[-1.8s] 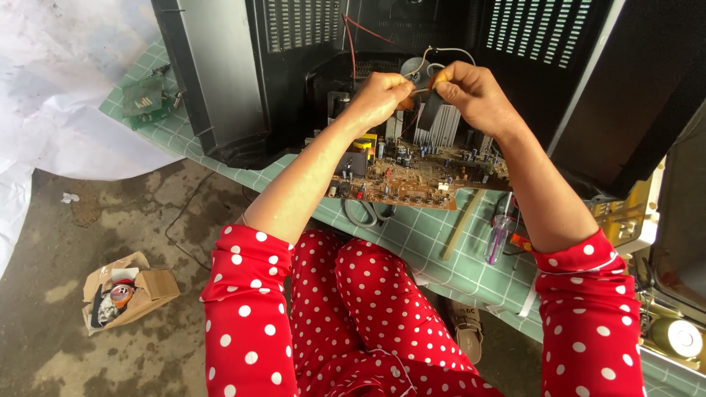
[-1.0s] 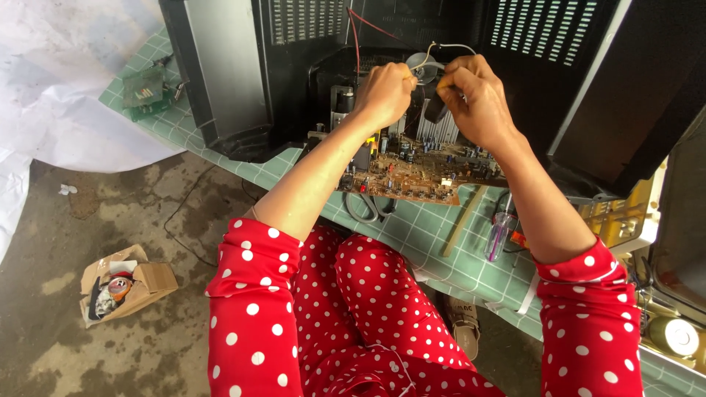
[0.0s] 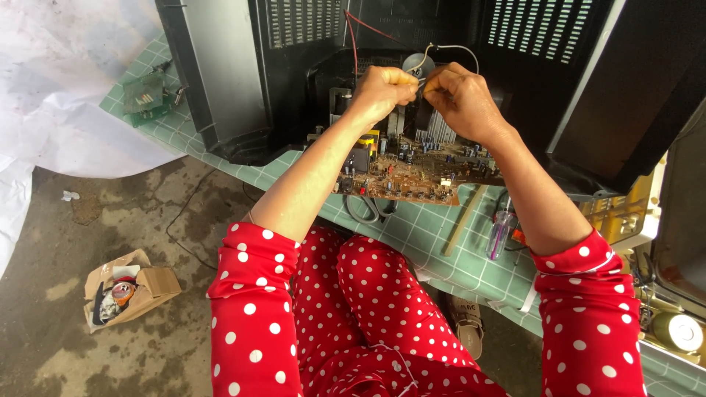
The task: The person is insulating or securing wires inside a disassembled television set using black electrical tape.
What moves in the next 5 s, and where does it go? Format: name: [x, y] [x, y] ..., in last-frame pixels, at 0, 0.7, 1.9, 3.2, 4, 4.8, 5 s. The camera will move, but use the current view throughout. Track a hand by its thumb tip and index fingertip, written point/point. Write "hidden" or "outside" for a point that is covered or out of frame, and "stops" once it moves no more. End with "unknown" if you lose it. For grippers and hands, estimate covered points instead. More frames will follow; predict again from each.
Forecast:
left hand: [415, 90]/[417, 85] [413, 90]/[415, 85] [413, 92]/[407, 67] [407, 85]/[411, 89] [408, 87]/[411, 94] [410, 94]/[415, 85] [410, 92]/[408, 97]
right hand: [433, 97]/[430, 97] [427, 98]/[426, 96] [427, 102]/[422, 96] [416, 92]/[416, 85] [418, 87]/[422, 84] [427, 91]/[427, 90] [425, 95]/[426, 93]

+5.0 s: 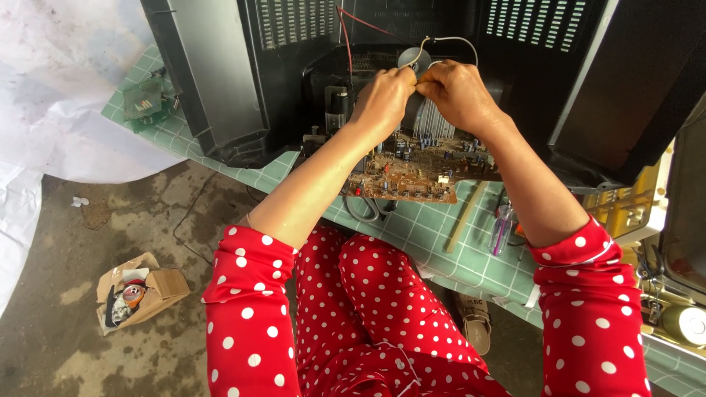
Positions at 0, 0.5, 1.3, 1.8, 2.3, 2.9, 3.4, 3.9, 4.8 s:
right hand: [422, 88]/[424, 86] [432, 75]/[438, 77] [423, 96]/[423, 90] [423, 96]/[427, 91] [423, 88]/[429, 91] [425, 96]/[428, 95] [431, 90]/[440, 82] [428, 88]/[426, 81] [428, 85]/[430, 82]

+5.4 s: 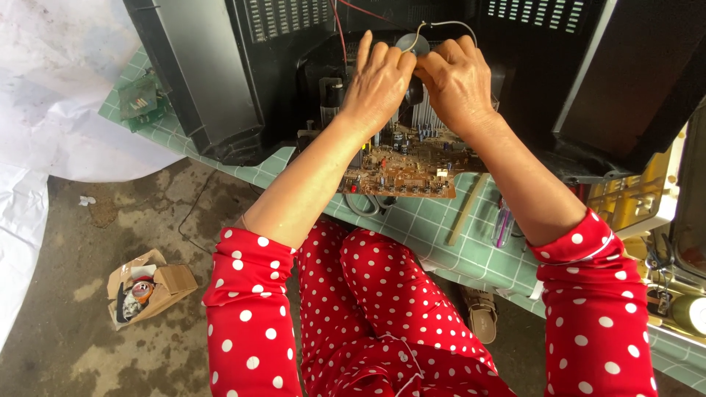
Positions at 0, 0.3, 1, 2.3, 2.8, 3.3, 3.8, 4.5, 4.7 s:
grey-handled scissors: [368, 203] [368, 203] [368, 203] [368, 203] [368, 203] [355, 196] [400, 244] [489, 163] [487, 127]
white spliced wire: [417, 63] [420, 62] [424, 64] [428, 63] [433, 56] [425, 61] stops
left hand: [397, 72]/[402, 68] [401, 71]/[405, 69] [404, 73]/[407, 71] [405, 71]/[403, 73] [415, 60]/[421, 63] [397, 69]/[398, 66] [398, 70]/[401, 63] [403, 76]/[405, 81] [402, 78]/[403, 82]
right hand: [419, 66]/[426, 67] [422, 68]/[428, 67] [416, 88]/[424, 78] [417, 90]/[421, 85] [377, 213]/[383, 220] [364, 189]/[377, 195] [396, 246]/[395, 212] [508, 186]/[503, 136] [491, 155]/[502, 100]

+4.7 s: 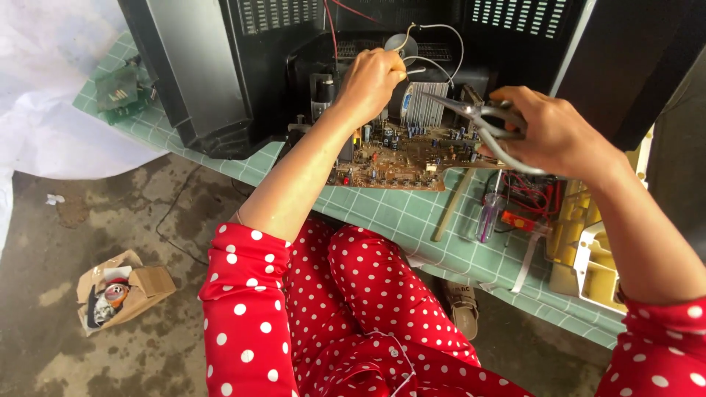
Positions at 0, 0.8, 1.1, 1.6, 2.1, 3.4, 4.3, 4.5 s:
black electrical tape roll: hidden [395, 105] [394, 107] [395, 106] [394, 108] [404, 114] [407, 121] [407, 121]
grey-handled scissors: [483, 121] [460, 108] [461, 109] [461, 104] [450, 105] [471, 113] [395, 212] [397, 211]
right hand: [488, 149]/[498, 96] [459, 148]/[479, 82] [461, 148]/[482, 82] [463, 145]/[483, 81] [446, 141]/[470, 81] [478, 136]/[496, 78] [391, 213]/[398, 186] [403, 232]/[394, 207]

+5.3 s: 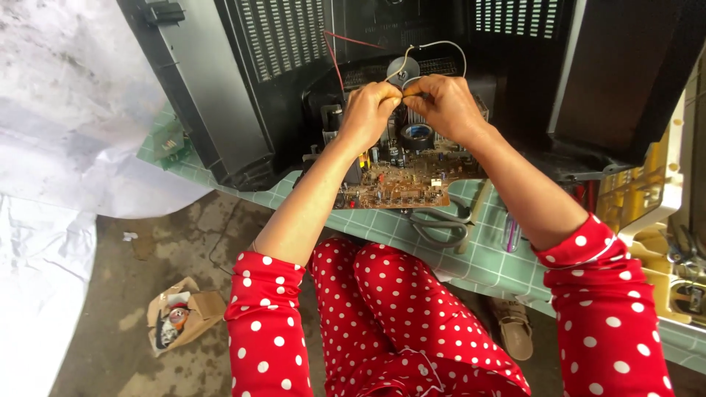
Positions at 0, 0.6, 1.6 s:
left hand: [395, 103]/[398, 103] [393, 101]/[395, 98] [388, 107]/[382, 100]

